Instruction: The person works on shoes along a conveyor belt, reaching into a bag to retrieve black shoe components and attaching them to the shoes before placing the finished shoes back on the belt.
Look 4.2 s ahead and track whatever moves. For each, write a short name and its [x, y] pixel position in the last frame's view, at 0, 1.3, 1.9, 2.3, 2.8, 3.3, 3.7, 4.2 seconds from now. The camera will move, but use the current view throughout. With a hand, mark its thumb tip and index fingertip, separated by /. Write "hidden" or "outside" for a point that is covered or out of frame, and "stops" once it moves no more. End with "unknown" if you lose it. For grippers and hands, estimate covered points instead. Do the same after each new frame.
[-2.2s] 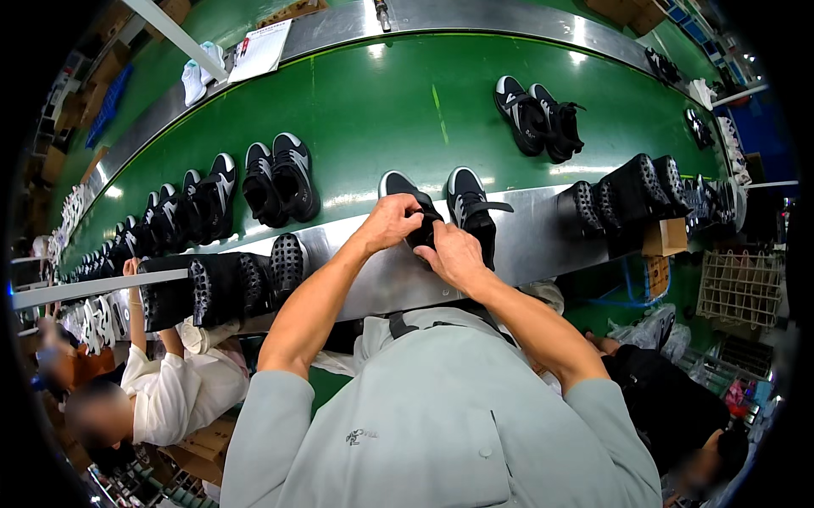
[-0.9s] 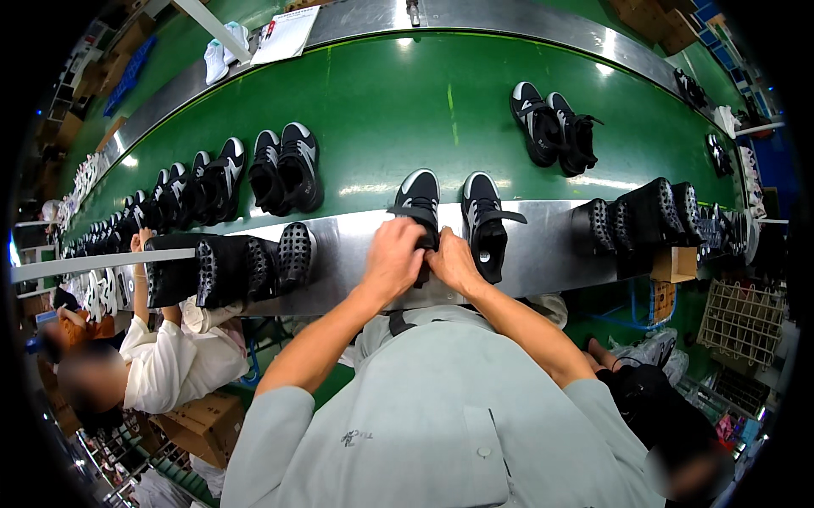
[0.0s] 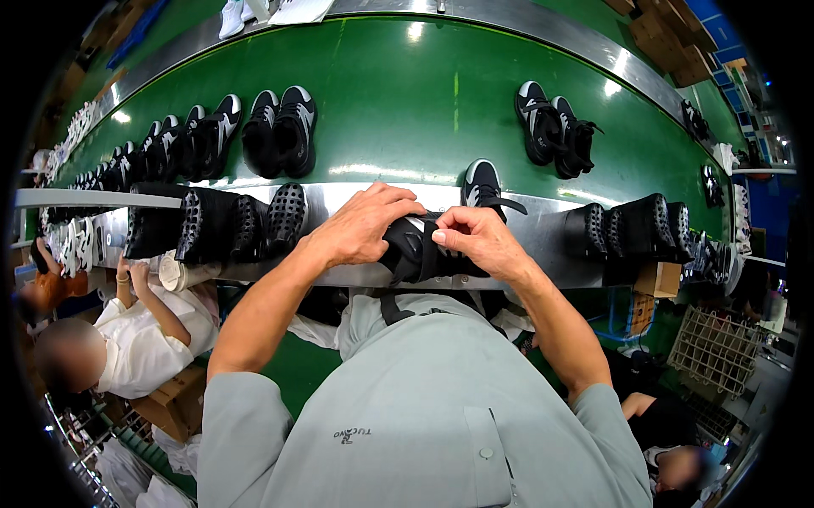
black and grey strap sneaker: [417, 246] [392, 206] stops
black and grey strap sneaker: [483, 203] [483, 203] [476, 213] [475, 211] [462, 208] [457, 203] [465, 213] [464, 208]
left hand: [378, 235]/[420, 209] [378, 232]/[370, 218] [452, 238]/[447, 223] [439, 214]/[437, 207] [443, 236]/[454, 227] [449, 227]/[433, 220] [445, 216]/[431, 224] [443, 216]/[436, 230]
right hand: [433, 236]/[441, 240] [396, 232]/[399, 222] [473, 238]/[488, 238] [462, 234]/[460, 219] [448, 236]/[447, 248] [440, 234]/[439, 235] [486, 204]/[479, 212] [464, 224]/[462, 232]

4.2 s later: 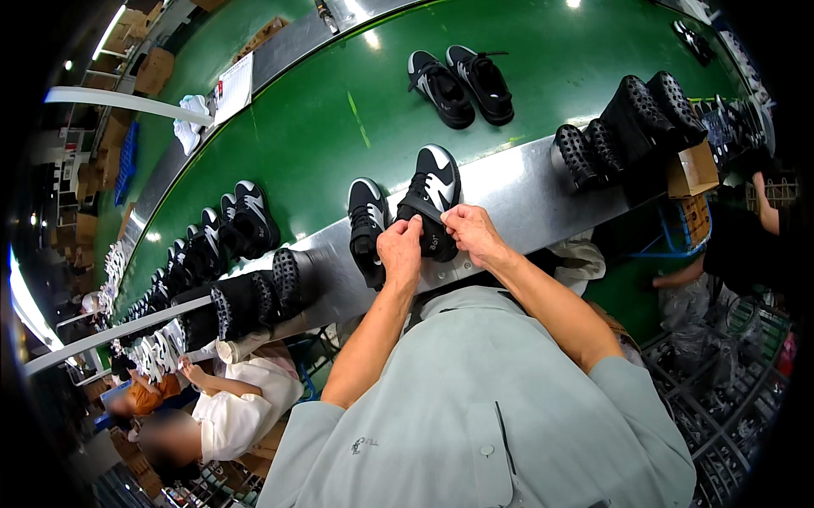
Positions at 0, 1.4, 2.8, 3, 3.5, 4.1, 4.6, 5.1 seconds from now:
black and grey strap sneaker: [368, 230] [370, 225] [270, 209] stops
black and grey strap sneaker: [431, 201] [434, 205] [298, 190] stops
black and grey strap sneaker: [440, 89] [440, 89] [396, 210] [394, 207] stops
black and grey strap sneaker: [481, 85] [481, 85] [481, 85] [481, 85] [438, 201] [446, 208] [441, 204] [445, 193]
black dotted insole: hidden hidden hidden hidden hidden [501, 236] [455, 213] hidden
left hand: [417, 217]/[420, 232] [391, 285]/[390, 260] [387, 204]/[371, 190] [438, 212]/[426, 180] [429, 188]/[431, 185] [447, 182]/[444, 184] [453, 182]/[451, 185] [450, 216]/[427, 166]
right hand: [440, 215]/[442, 224] [445, 232]/[453, 203] [482, 230]/[490, 206] [606, 169]/[634, 164] [607, 166]/[629, 172] [508, 239]/[525, 244] [448, 222]/[467, 219] [463, 215]/[479, 200]

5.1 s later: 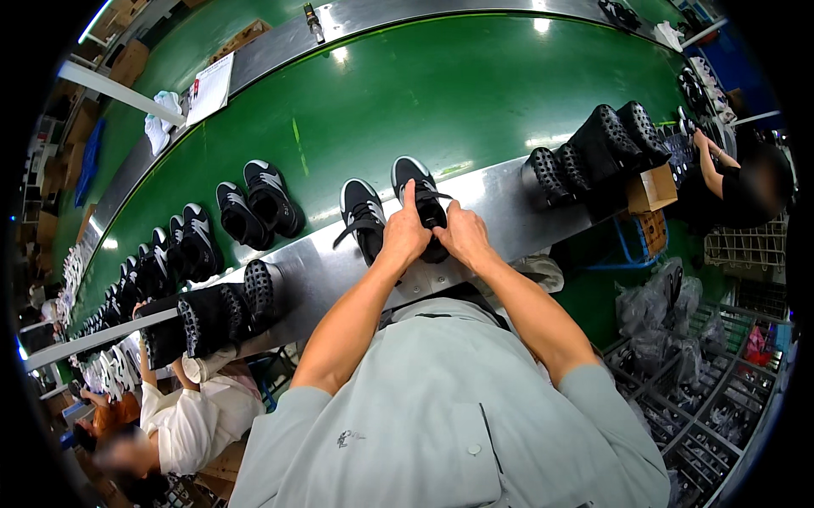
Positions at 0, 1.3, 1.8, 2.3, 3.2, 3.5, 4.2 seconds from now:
black and grey strap sneaker: [365, 224] [365, 224] [365, 224] [389, 204] [394, 210] [393, 212] [382, 220]
black dotted insole: hidden hidden [359, 258] [405, 268] [403, 256] [403, 259] hidden
left hand: [425, 231]/[405, 181] [249, 330]/[228, 331] [332, 242]/[312, 222] [388, 226]/[389, 225] [386, 238]/[390, 219] [382, 230]/[384, 218] [379, 231]/[378, 212]
right hand: [437, 231]/[453, 216] [413, 250]/[427, 246] [371, 252]/[362, 246] [410, 286]/[436, 260] [418, 267]/[438, 264] [415, 270]/[437, 271] [394, 249]/[399, 239]

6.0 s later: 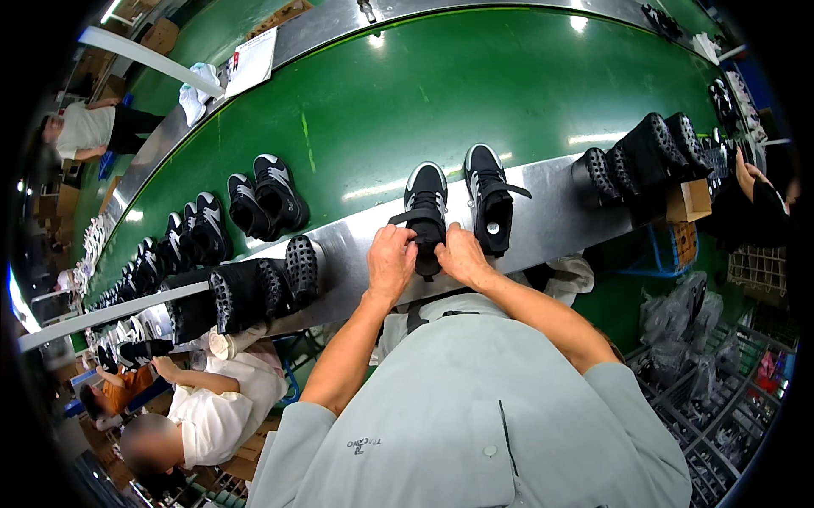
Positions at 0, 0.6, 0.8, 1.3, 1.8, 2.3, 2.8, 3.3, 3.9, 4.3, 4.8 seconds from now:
black and grey strap sneaker: [425, 216] [425, 230] [432, 248] [422, 259] [421, 263] [414, 224] stops
left hand: [412, 245]/[410, 235] [397, 254]/[394, 205] [399, 261]/[412, 209] [389, 262]/[428, 218] [390, 266]/[408, 219] [403, 245]/[382, 231] [405, 253]/[393, 245] [469, 225]/[462, 214] [476, 220]/[462, 222] [469, 222]/[448, 224] [461, 221]/[452, 231]
right hand: [441, 245]/[452, 239] [457, 223]/[453, 203] [451, 242]/[453, 236] [441, 254]/[448, 255] [419, 247]/[430, 244] [415, 249]/[415, 238] [487, 233]/[492, 227] [475, 225]/[493, 226] [457, 231]/[462, 240] [461, 234]/[460, 236] [482, 204]/[484, 213]

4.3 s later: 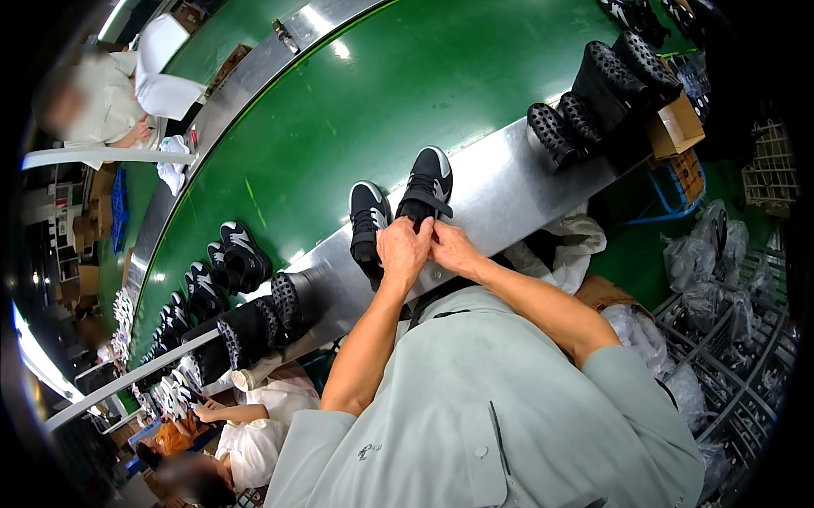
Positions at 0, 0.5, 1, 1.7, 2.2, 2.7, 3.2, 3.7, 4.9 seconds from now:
black and grey strap sneaker: [425, 198] [426, 208] [425, 209] [423, 208] [424, 203] [429, 202] [423, 214] [420, 216] [407, 207]
left hand: [428, 220]/[411, 227] [419, 222]/[417, 233] [416, 223]/[417, 235] [422, 228]/[412, 224] [427, 232]/[418, 223] [442, 235]/[434, 227] [422, 242]/[416, 232] [424, 248]/[419, 241] [390, 256]/[370, 242]
right hand: [425, 234]/[429, 234] [432, 201]/[436, 209] [436, 217]/[440, 224] [450, 229]/[463, 222] [437, 228]/[455, 223] [442, 239]/[455, 232] [448, 234]/[460, 230] [439, 233]/[443, 219] [397, 250]/[394, 247]

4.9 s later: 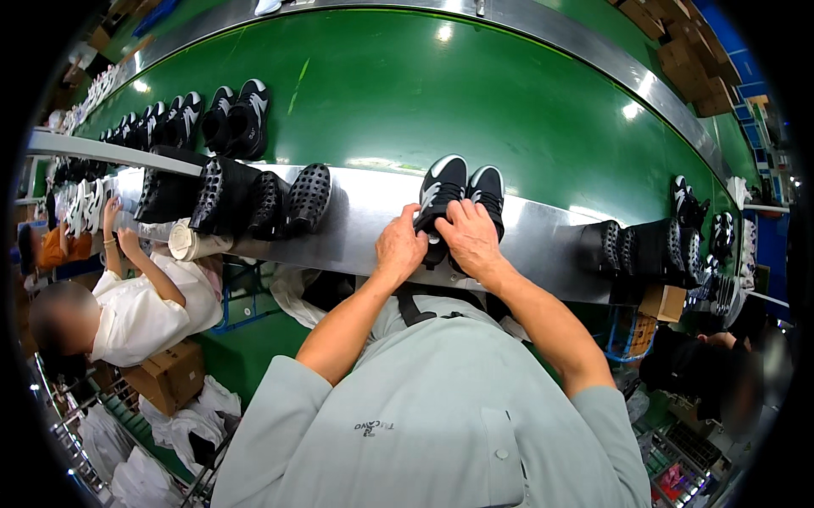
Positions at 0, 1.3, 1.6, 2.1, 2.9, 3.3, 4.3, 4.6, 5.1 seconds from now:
black and grey strap sneaker: [439, 207] [482, 212] [461, 213] [394, 117] [498, 150] [498, 150] hidden hidden hidden
black and grey strap sneaker: [485, 210] [499, 223] [491, 223] [426, 135] [502, 156] [502, 156] hidden hidden hidden
white woven sack: [546, 322] [546, 322] [546, 322] [546, 322] [546, 322] [546, 322] [510, 296] [502, 294] [505, 290]
left hand: [422, 232]/[415, 207] [433, 253]/[442, 235] [442, 283]/[457, 259] [403, 178]/[392, 161] [496, 301]/[527, 285] [486, 296]/[517, 285] [493, 267]/[528, 266] [478, 268]/[517, 261] [476, 279]/[518, 269]
right hand: [445, 234]/[446, 230] [489, 254]/[503, 229] [479, 258]/[491, 231] [645, 491]/[653, 473] outside [601, 456]/[622, 455] [481, 326]/[485, 323] [464, 319]/[463, 318] [484, 271]/[493, 287]

